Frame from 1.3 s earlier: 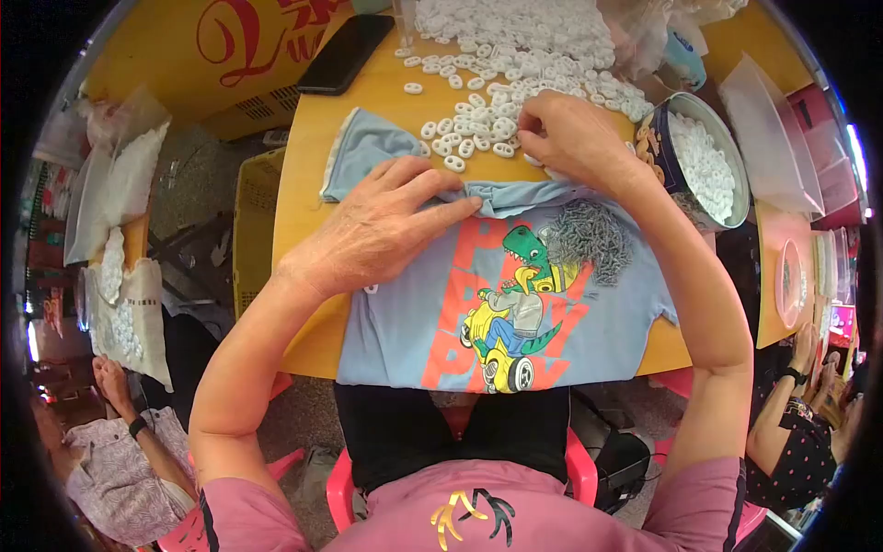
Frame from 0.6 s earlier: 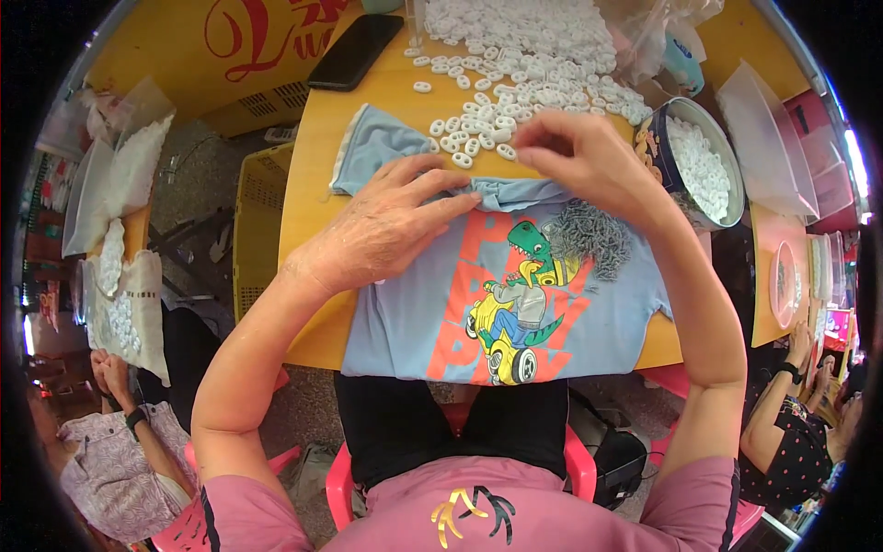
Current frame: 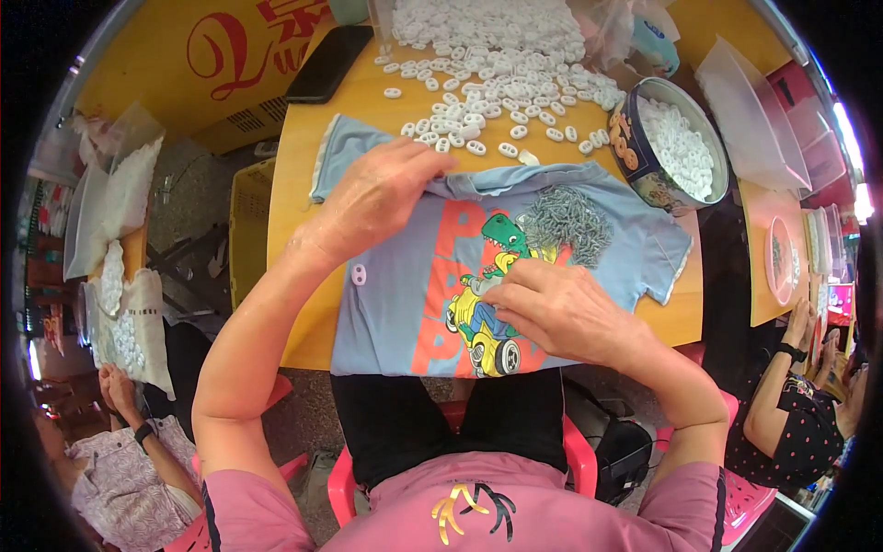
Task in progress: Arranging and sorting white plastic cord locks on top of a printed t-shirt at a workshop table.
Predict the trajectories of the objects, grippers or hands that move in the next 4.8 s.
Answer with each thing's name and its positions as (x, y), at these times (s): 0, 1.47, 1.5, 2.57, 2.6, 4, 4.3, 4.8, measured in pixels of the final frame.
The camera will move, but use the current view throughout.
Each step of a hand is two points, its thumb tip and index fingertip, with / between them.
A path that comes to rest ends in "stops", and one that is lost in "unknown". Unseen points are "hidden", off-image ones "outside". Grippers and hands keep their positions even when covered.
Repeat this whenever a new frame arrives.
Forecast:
white oval cord lock: (486, 301) (504, 304) stops
left hand: (428, 186)/(448, 170) (376, 69)/(394, 71) (373, 67)/(393, 70) (389, 76)/(402, 76) (389, 76)/(402, 76) (399, 90)/(394, 96) (374, 131)/(363, 127) (397, 170)/(364, 176)
right hand: (504, 316)/(499, 298) (526, 217)/(524, 205) (529, 197)/(527, 185) (515, 131)/(506, 114) (511, 133)/(504, 116) (458, 151)/(469, 140) (477, 124)/(481, 108) (477, 157)/(488, 144)

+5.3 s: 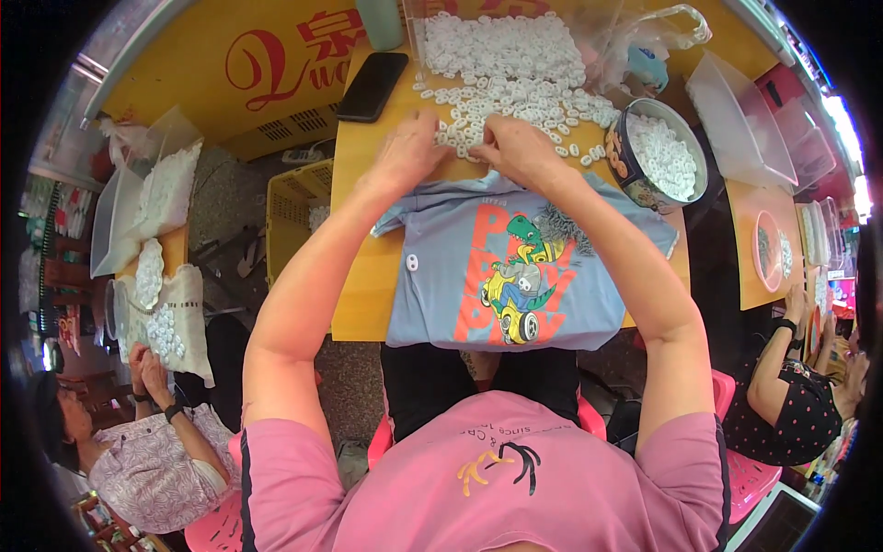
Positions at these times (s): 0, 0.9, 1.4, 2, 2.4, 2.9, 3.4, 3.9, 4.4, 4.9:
handful of white cord locks: (464, 130) (475, 124) (471, 124) (467, 117) (482, 142) (497, 229) (688, 157) (691, 160) (667, 157) hidden
left hand: (452, 153)/(433, 130) (446, 109)/(430, 89) (461, 104)/(452, 94) (467, 72)/(459, 88) (473, 86)/(476, 116) (484, 179)/(486, 210) (705, 87)/(690, 112) (708, 145)/(702, 144) (468, 215)/(467, 202) (465, 237)/(463, 229)
right hand: (473, 155)/(493, 142) (494, 165)/(502, 118) (480, 111)/(475, 116) (468, 104)/(458, 95) (494, 127)/(469, 117) (512, 217)/(484, 199) (703, 136)/(685, 116) (701, 142)/(690, 135) (522, 162)/(518, 153) (451, 166)/(464, 122)

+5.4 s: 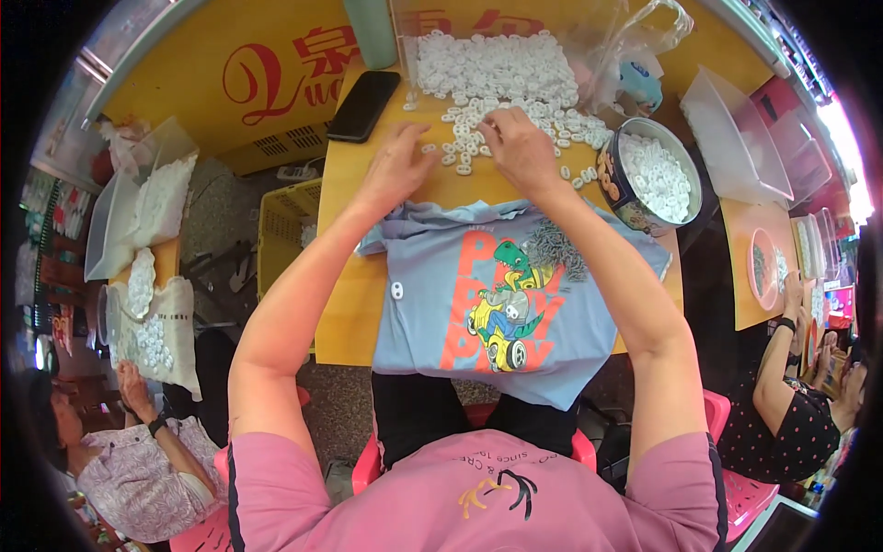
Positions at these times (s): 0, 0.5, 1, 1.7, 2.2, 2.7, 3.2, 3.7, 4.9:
left hand: (437, 150)/(425, 130) (448, 182)/(447, 157) (450, 150)/(462, 138) (445, 146)/(450, 144) (439, 138)/(449, 133) (434, 145)/(453, 138) (432, 143)/(452, 136) (430, 138)/(447, 136) (436, 141)/(454, 135)
right hand: (480, 129)/(486, 114) (494, 170)/(491, 162) (498, 166)/(490, 154) (485, 142)/(482, 136) (506, 168)/(507, 148) (494, 159)/(483, 140) (495, 141)/(481, 126) (487, 154)/(468, 142) (490, 158)/(472, 144)

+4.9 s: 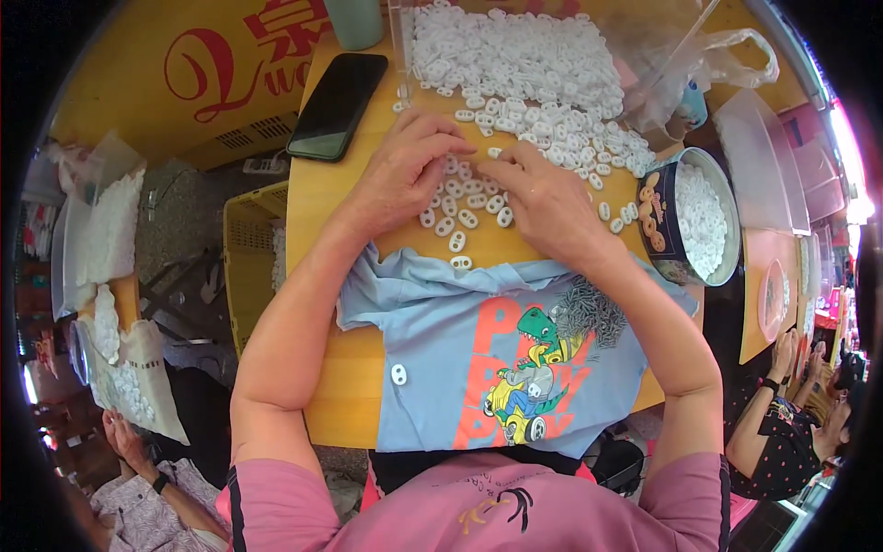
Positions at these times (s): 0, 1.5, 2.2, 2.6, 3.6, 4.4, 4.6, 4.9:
left hand: (440, 156)/(465, 149) (431, 143)/(447, 141) (431, 144)/(447, 142) (431, 144)/(447, 141) (431, 143)/(450, 136) (430, 142)/(455, 131) (437, 144)/(455, 127) (445, 147)/(460, 132)
right hand: (511, 183)/(488, 163) (519, 358)/(504, 345) (551, 164)/(545, 155) (540, 179)/(517, 154) (533, 153)/(504, 114) (538, 158)/(503, 132) (524, 170)/(483, 146) (522, 126)/(510, 111)

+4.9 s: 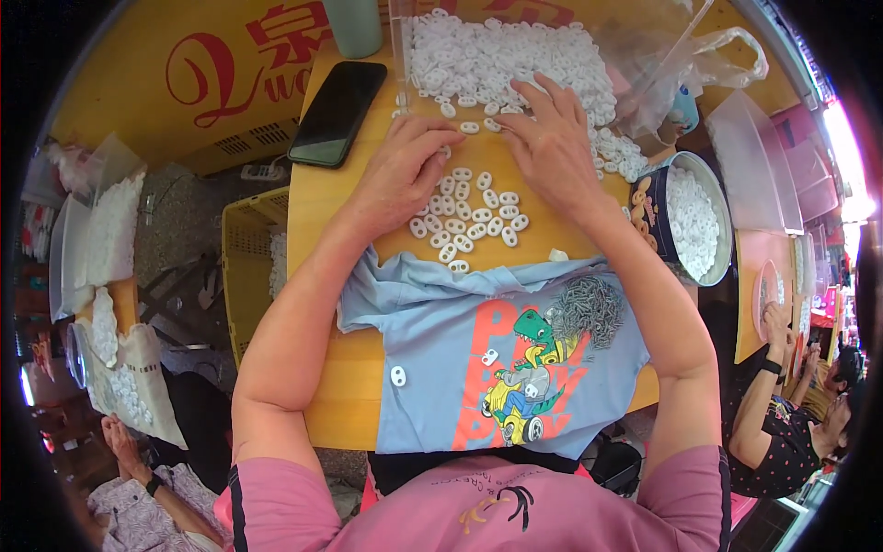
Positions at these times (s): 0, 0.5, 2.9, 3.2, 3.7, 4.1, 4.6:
white oval cord lock: hidden hidden (492, 135) (489, 137) (535, 279) (461, 355) (461, 355)
right hand: (516, 132)/(505, 118) (495, 133)/(498, 122) (522, 183)/(494, 159) (500, 137)/(502, 128) (550, 280)/(549, 270) (572, 262)/(565, 250) (546, 200)/(539, 179)

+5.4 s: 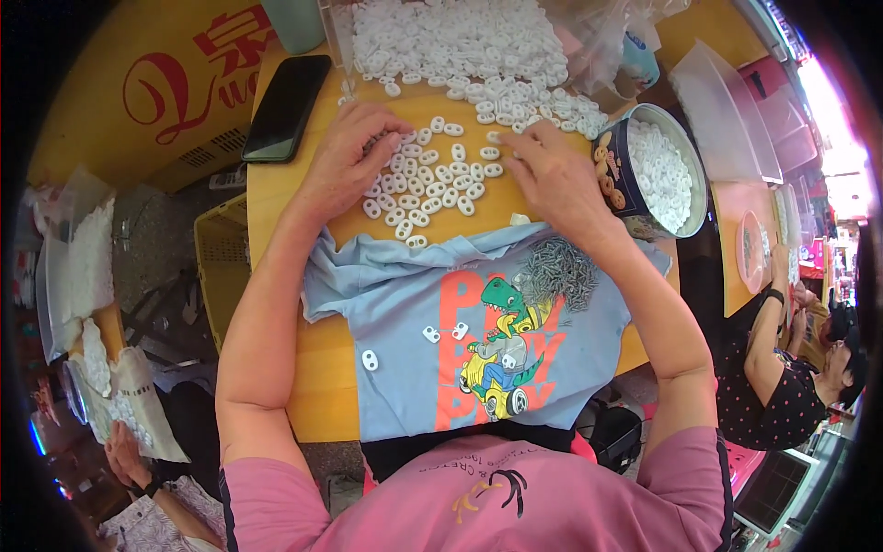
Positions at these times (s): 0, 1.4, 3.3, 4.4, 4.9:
white oval cord lock: hidden hidden hidden (485, 153) (469, 319)
right hand: (515, 157)/(509, 140) (487, 108)/(482, 89) (500, 127)/(481, 103) (497, 153)/(500, 148) (492, 314)/(491, 305)

